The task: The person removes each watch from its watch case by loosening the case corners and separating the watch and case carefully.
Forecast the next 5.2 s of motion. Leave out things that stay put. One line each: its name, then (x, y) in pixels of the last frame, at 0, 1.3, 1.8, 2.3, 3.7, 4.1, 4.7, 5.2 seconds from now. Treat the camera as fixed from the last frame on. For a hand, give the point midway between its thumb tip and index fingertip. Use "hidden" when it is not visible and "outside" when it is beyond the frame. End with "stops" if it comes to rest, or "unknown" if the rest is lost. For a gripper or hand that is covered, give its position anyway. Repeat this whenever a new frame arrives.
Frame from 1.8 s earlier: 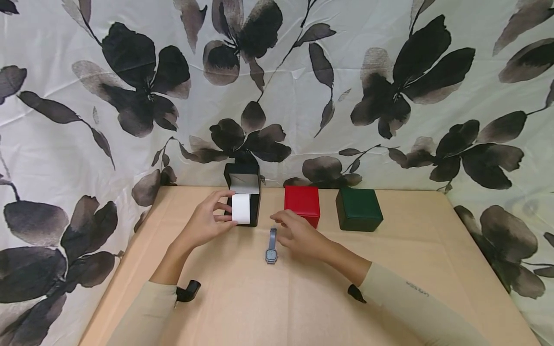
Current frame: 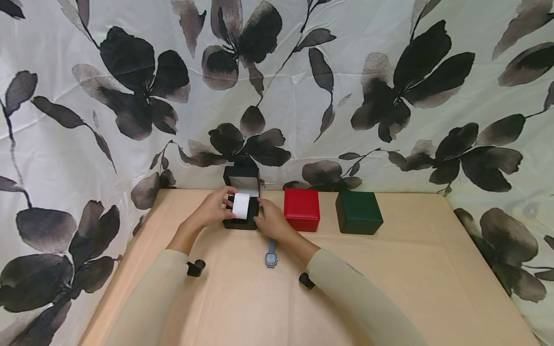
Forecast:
left hand: (242, 204) (243, 208) (244, 207) (245, 209) (245, 209) (245, 208) (249, 206) (263, 211)
right hand: (262, 208) (260, 211) (260, 211) (260, 210) (260, 211) (259, 215) (275, 214) (297, 213)

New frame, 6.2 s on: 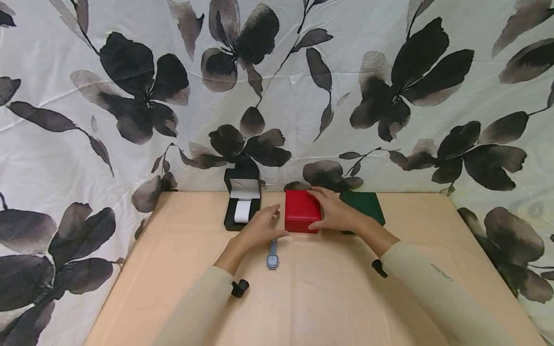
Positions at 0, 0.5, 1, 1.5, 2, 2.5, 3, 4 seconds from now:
left hand: (291, 219) (294, 224) (294, 227) (297, 226) (297, 225) (295, 228) stops

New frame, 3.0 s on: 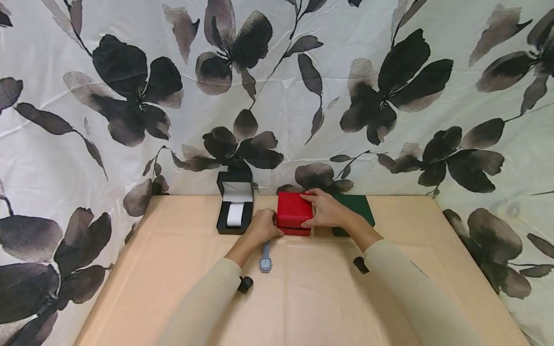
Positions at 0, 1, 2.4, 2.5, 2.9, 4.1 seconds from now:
right hand: (308, 210) (308, 201) (308, 191) (308, 190) (309, 187) (311, 195)

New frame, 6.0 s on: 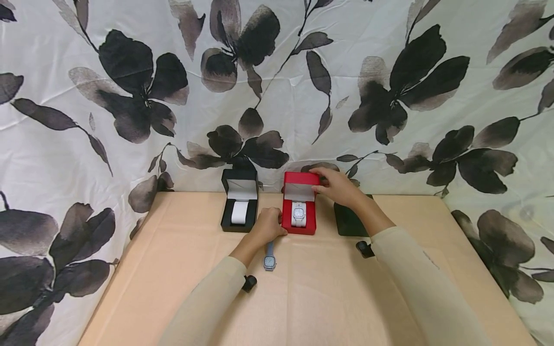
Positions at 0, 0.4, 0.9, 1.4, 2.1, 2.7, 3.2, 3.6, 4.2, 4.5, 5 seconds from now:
left hand: (291, 230) (294, 225) (293, 216) (298, 212) (303, 212) (302, 213) (303, 215) (303, 216) (303, 214) stops
right hand: (318, 180) (317, 184) (321, 196) (319, 211) stops

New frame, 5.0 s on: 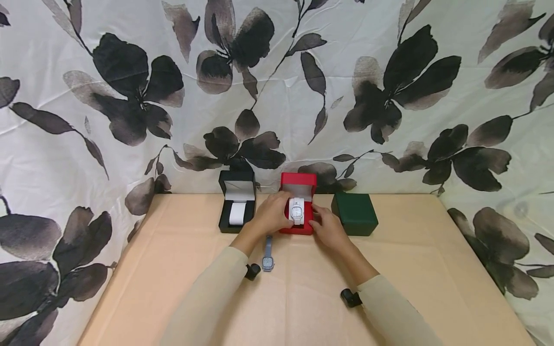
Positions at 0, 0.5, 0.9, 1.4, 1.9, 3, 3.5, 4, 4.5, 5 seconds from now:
right hand: (318, 214) (317, 208) (314, 208) (314, 208) (312, 211) (310, 213) (305, 213) stops

